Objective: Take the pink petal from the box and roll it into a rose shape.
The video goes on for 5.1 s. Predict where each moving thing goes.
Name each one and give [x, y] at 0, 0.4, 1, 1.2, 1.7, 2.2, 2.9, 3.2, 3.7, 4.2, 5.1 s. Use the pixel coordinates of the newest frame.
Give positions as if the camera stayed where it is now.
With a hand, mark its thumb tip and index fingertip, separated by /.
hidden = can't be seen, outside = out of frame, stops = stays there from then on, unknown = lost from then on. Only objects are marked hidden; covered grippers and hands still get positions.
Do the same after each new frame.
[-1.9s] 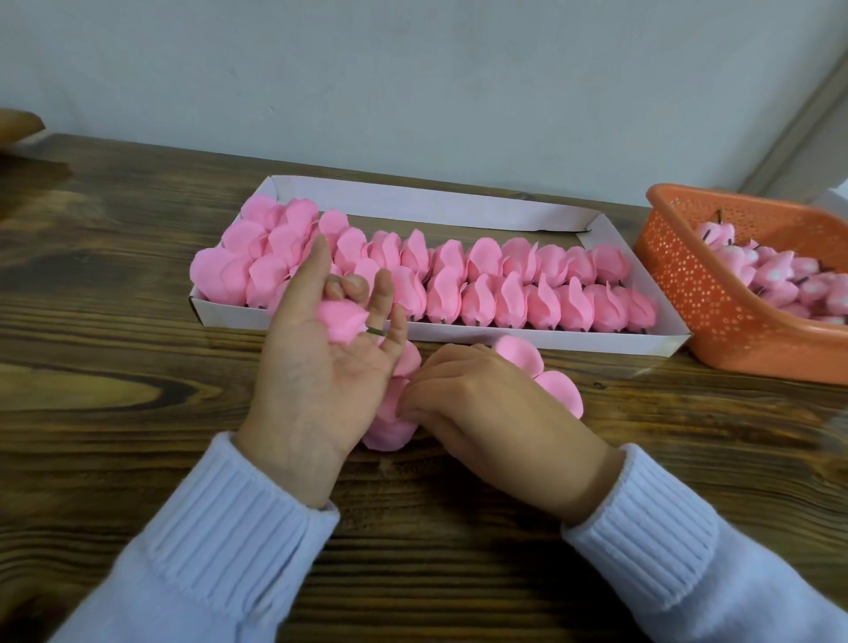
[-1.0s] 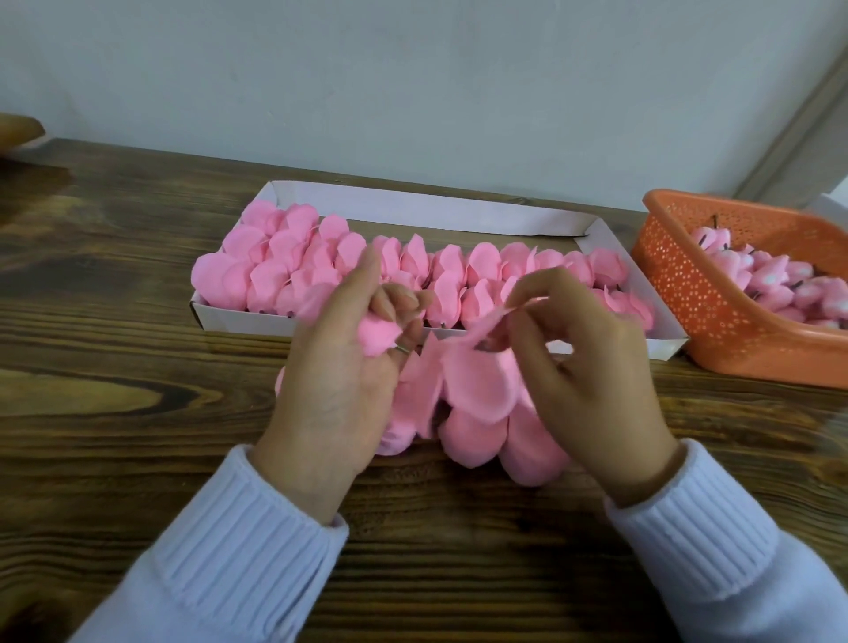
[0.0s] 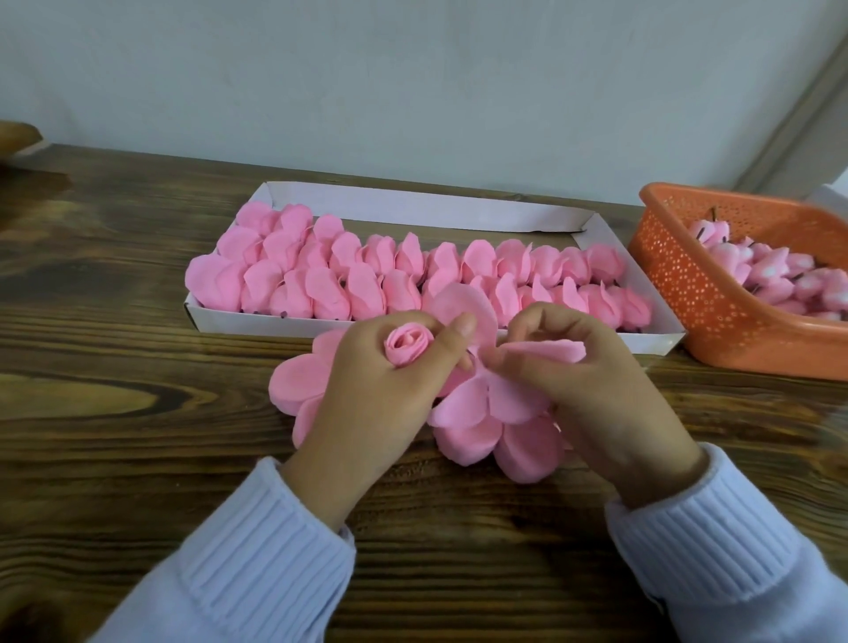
pink rolled rose: [411, 345] [404, 349] [419, 355] [422, 355] [435, 360] [430, 344] [451, 358] [444, 381] [430, 349] [439, 354] [408, 333]
pink five-petal sheet: [482, 363] [478, 364] [478, 371] [478, 371] [480, 369] [472, 373] [497, 403] [499, 411] [486, 343] [488, 342] [472, 373]
left hand: [469, 318]/[467, 369] [395, 275]/[470, 294] [403, 291]/[477, 301] [417, 281]/[474, 283] [435, 298]/[484, 288] [442, 301]/[431, 216] [524, 410]/[500, 277] [524, 376]/[539, 338] [494, 343]/[499, 299] [523, 349]/[523, 314] [474, 317]/[481, 339]
right hand: [483, 356]/[510, 360] [476, 349]/[503, 360] [463, 355]/[489, 366] [460, 360]/[490, 368] [471, 353]/[489, 364] [451, 375]/[445, 321] [470, 379]/[432, 350] [442, 386]/[412, 355] [479, 341]/[465, 336] [500, 334]/[495, 348] [447, 387]/[466, 318]

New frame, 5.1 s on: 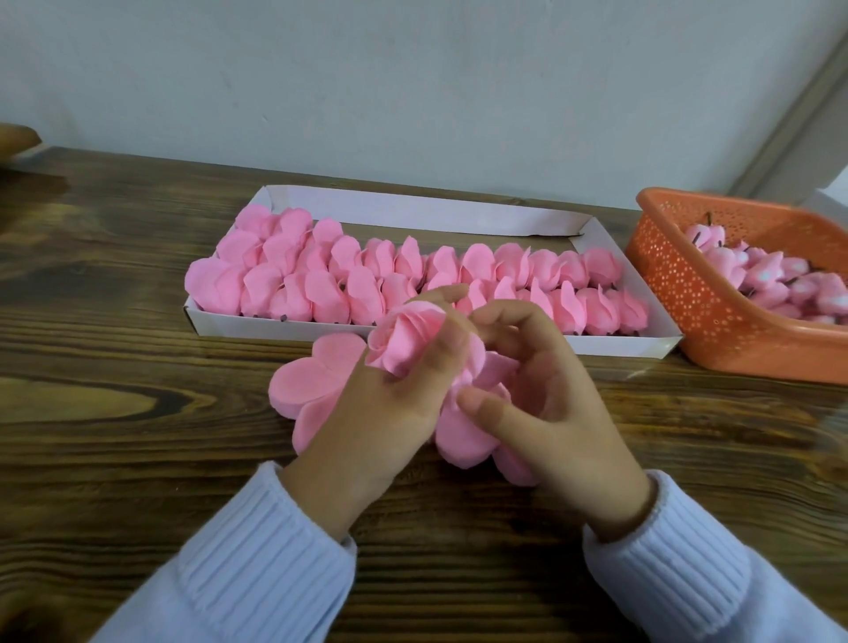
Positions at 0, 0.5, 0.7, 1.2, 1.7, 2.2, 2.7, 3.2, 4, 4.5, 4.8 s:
pink rolled rose: [408, 337] [453, 361] [450, 389] [416, 339] [427, 345] [447, 368] [433, 353] [414, 343] [450, 375] [417, 342] [442, 361]
pink five-petal sheet: [472, 377] [499, 392] [500, 409] [480, 382] [492, 354] [500, 351] [480, 346] [472, 376] [504, 410] [494, 365] [507, 344]
left hand: [475, 322]/[481, 343] [538, 405]/[532, 344] [544, 466]/[542, 382] [499, 326]/[528, 333] [490, 335]/[518, 334] [520, 362]/[524, 362] [521, 331]/[525, 350] [470, 326]/[488, 361] [543, 403]/[534, 350] [501, 338]/[489, 283] [527, 367]/[528, 361]
right hand: [446, 391]/[465, 322] [463, 383]/[440, 328] [461, 400]/[428, 354] [485, 350]/[467, 335] [495, 343]/[489, 342] [493, 344]/[503, 347] [500, 342]/[494, 336] [457, 379]/[478, 353] [468, 383]/[428, 362] [484, 352]/[491, 346] [508, 333]/[515, 348]

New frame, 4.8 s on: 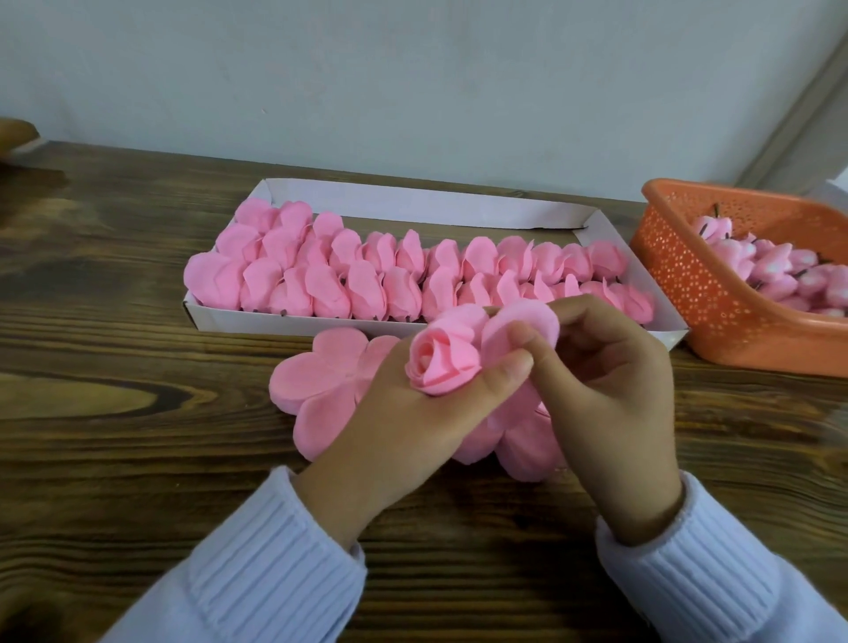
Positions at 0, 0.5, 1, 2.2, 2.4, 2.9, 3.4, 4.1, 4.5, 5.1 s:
pink rolled rose: [444, 355] [453, 362] [423, 338] [441, 351] [422, 336] [453, 361] [437, 344] [437, 347] [424, 345] [433, 355]
pink five-petal sheet: [510, 338] [509, 348] [487, 363] [500, 369] [498, 347] [487, 331] hidden hidden hidden hidden
left hand: [531, 362]/[531, 356] [535, 377]/[527, 376] [517, 341]/[524, 322] [505, 342]/[507, 330] [493, 329]/[512, 368] [522, 361]/[523, 358] [536, 397]/[522, 384] [530, 370]/[512, 359] [513, 358]/[490, 352] [515, 352]/[519, 357]
right hand: [511, 327]/[518, 343] [488, 340]/[508, 351] [479, 377]/[466, 327] [478, 365]/[438, 339] [482, 348]/[488, 341] [528, 322]/[545, 309] [492, 344]/[477, 351] [464, 351]/[456, 373] [449, 366]/[439, 377] [467, 366]/[417, 350]

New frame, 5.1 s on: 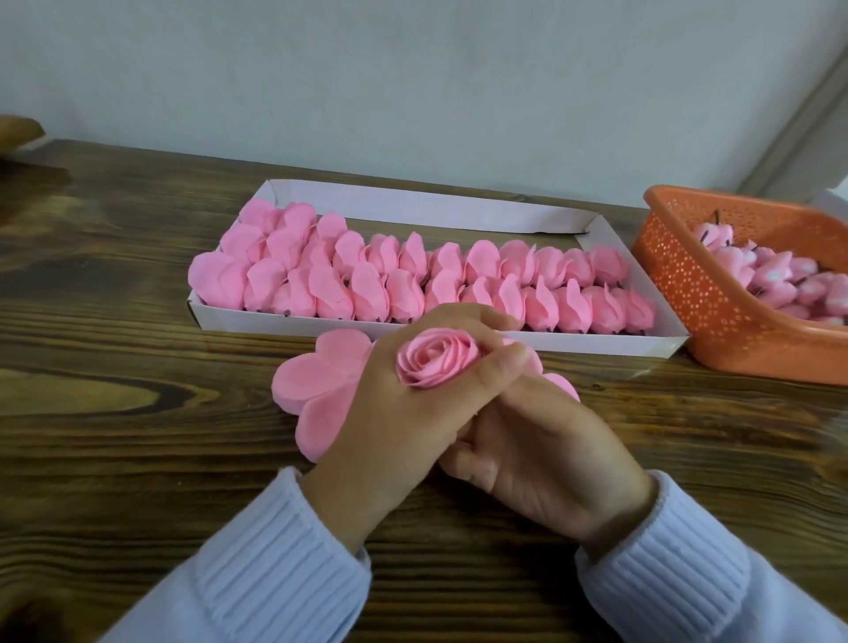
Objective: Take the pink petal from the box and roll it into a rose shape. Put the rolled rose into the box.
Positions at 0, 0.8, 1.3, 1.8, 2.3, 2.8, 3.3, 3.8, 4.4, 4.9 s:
pink rolled rose: [437, 357] [428, 351] [439, 355] [448, 368] [426, 359] [493, 329] [438, 253] [373, 169] [363, 218] [361, 221]
left hand: [520, 355]/[523, 360] [515, 352]/[519, 351] [521, 354]/[530, 362] [529, 358]/[538, 381] [506, 340]/[521, 358] [512, 343]/[514, 284] [441, 243]/[406, 162] [371, 160]/[372, 146] [364, 206]/[368, 209] [358, 219]/[347, 230]
right hand: [471, 369]/[421, 352] [470, 382]/[420, 353] [466, 369]/[421, 382] [455, 360]/[419, 395] [459, 379]/[418, 398] [498, 329]/[463, 365] [507, 326]/[445, 341] [496, 346]/[449, 349] [452, 385]/[422, 375] [453, 384]/[422, 376]

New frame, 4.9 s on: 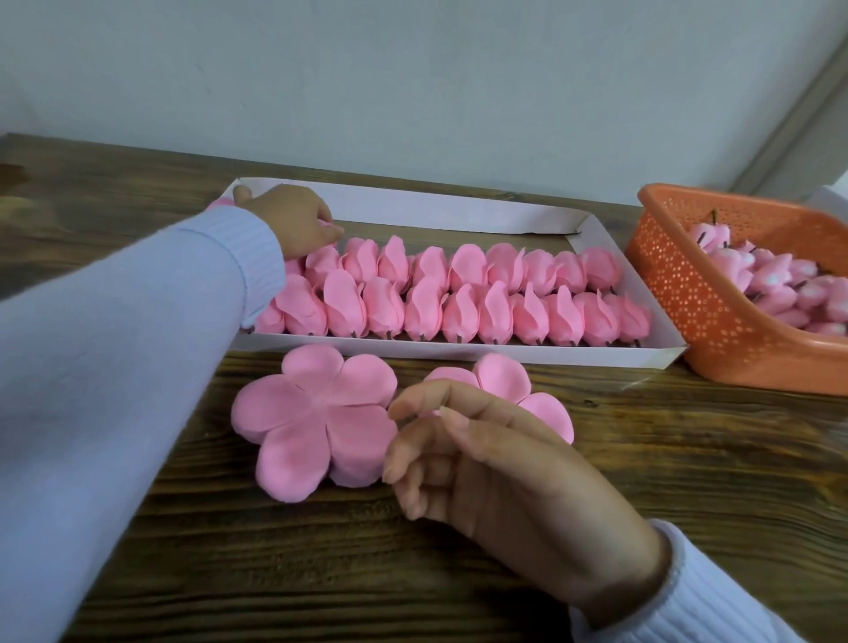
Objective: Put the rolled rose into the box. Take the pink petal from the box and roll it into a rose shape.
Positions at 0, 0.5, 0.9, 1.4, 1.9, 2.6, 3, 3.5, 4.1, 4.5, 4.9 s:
pink five-petal sheet: [502, 392] [502, 392] [502, 392] [502, 392] [502, 392] [476, 391] [465, 389] [522, 381] [484, 381] [466, 418] [448, 399]
left hand: [335, 221]/[324, 232] [340, 218]/[321, 241] [293, 73]/[296, 115] [459, 361]/[464, 336] [449, 384]/[452, 374] [446, 325]/[429, 347] [440, 315]/[448, 336] [494, 395]/[522, 374] [473, 378]/[455, 317] [508, 374]/[543, 370] [449, 355]/[450, 338]
right hand: [424, 426]/[390, 414] [433, 416]/[388, 416] [458, 409]/[406, 401] [598, 330]/[618, 342] [576, 335]/[594, 350] [517, 347]/[529, 326] [466, 368]/[491, 320] [541, 328]/[550, 333] [468, 381]/[492, 332] [453, 401]/[477, 355] [664, 252]/[690, 217]

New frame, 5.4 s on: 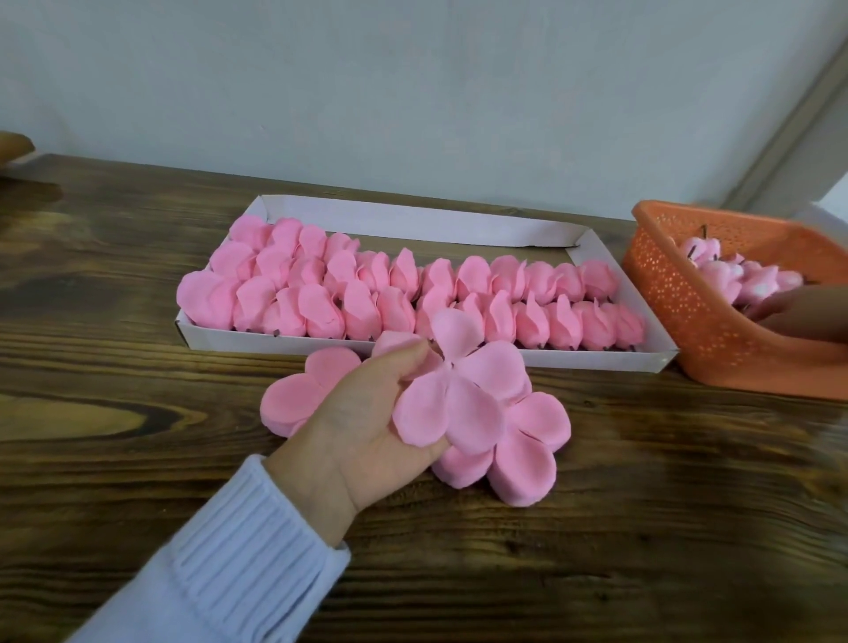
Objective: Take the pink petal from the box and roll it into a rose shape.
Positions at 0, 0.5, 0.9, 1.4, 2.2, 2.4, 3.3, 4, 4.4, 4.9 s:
pink five-petal sheet: hidden hidden hidden hidden [445, 377] [447, 378] [464, 405] [488, 398] [497, 401] [502, 402]
pink rosebud core with stem: hidden hidden hidden hidden [560, 312] [530, 334] [478, 372] [449, 369] [449, 369] [477, 402]

